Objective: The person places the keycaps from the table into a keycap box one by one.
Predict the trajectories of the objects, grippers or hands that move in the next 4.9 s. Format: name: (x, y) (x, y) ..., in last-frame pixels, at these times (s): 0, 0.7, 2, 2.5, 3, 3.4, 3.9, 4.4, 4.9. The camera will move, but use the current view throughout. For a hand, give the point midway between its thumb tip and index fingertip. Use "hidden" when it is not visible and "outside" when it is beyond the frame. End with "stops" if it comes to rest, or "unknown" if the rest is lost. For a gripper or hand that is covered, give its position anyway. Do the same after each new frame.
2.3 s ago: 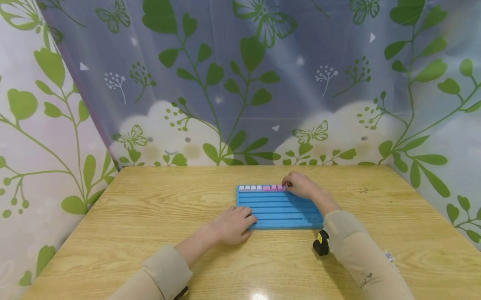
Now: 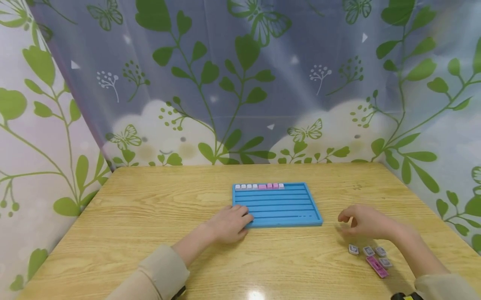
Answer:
white keycap: (353, 249) (353, 248) (337, 221) (329, 208) (320, 202) (315, 199) (311, 190) (304, 184) (302, 179)
right hand: (333, 224) (341, 245) (330, 219) (322, 207) (315, 200) (310, 197) (305, 188) (298, 183) (294, 178)

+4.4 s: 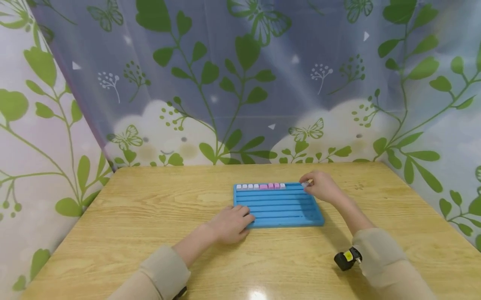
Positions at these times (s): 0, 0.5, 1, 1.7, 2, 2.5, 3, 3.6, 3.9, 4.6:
white keycap: (305, 184) (303, 179) (299, 180) (294, 180) (292, 183) (292, 185) stops
right hand: (300, 183) (296, 178) (295, 178) (290, 178) (288, 182) (287, 184) (287, 183) (286, 184) (284, 183) (290, 183)

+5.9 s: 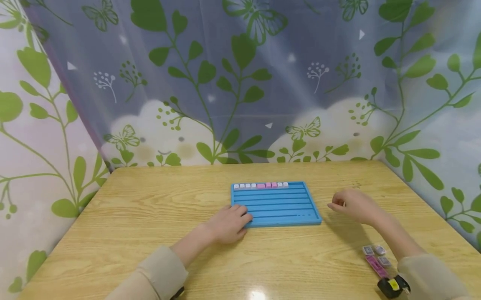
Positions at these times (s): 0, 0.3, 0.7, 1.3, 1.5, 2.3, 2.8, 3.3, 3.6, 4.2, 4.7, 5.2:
white keycap: (368, 250) (368, 250) (368, 250) hidden hidden (354, 227) (342, 213) (332, 206) (327, 203) (321, 201) (321, 194) (310, 184)
right hand: (325, 205) (334, 217) (350, 236) (353, 244) (354, 243) (345, 227) (332, 212) (324, 204) (319, 201) (313, 199) (313, 192) (305, 182)

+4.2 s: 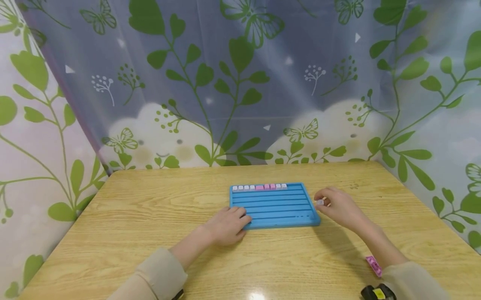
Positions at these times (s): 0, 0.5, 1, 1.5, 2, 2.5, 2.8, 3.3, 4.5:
white keycap: (319, 203) (319, 196) (308, 186) (298, 182) (293, 184) stops
right hand: (311, 201) (311, 194) (303, 184) (294, 181) (289, 183) (287, 184) (287, 183) (286, 183) (297, 186)

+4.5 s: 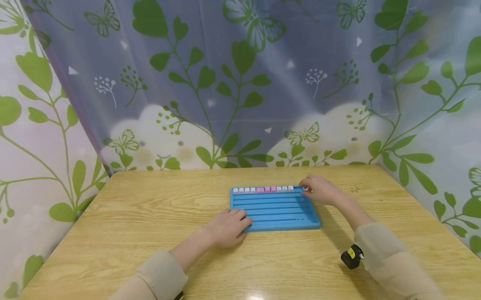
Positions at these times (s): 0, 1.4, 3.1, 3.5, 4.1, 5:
white keycap: hidden (381, 260) (367, 242) (355, 226) (344, 209) (328, 203)
right hand: (298, 189) (346, 228) (356, 239) (346, 225) (335, 208) (322, 201)

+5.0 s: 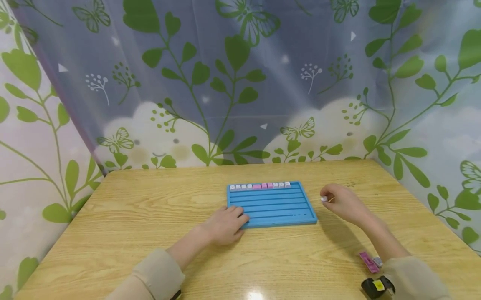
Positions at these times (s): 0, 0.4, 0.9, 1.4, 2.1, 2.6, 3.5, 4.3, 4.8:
white keycap: (324, 198) (320, 196) (312, 192) (308, 182) (302, 178) (300, 178) (295, 180) (294, 184) (293, 184)
right hand: (318, 197) (314, 193) (307, 189) (303, 180) (297, 177) (294, 177) (291, 179) stops

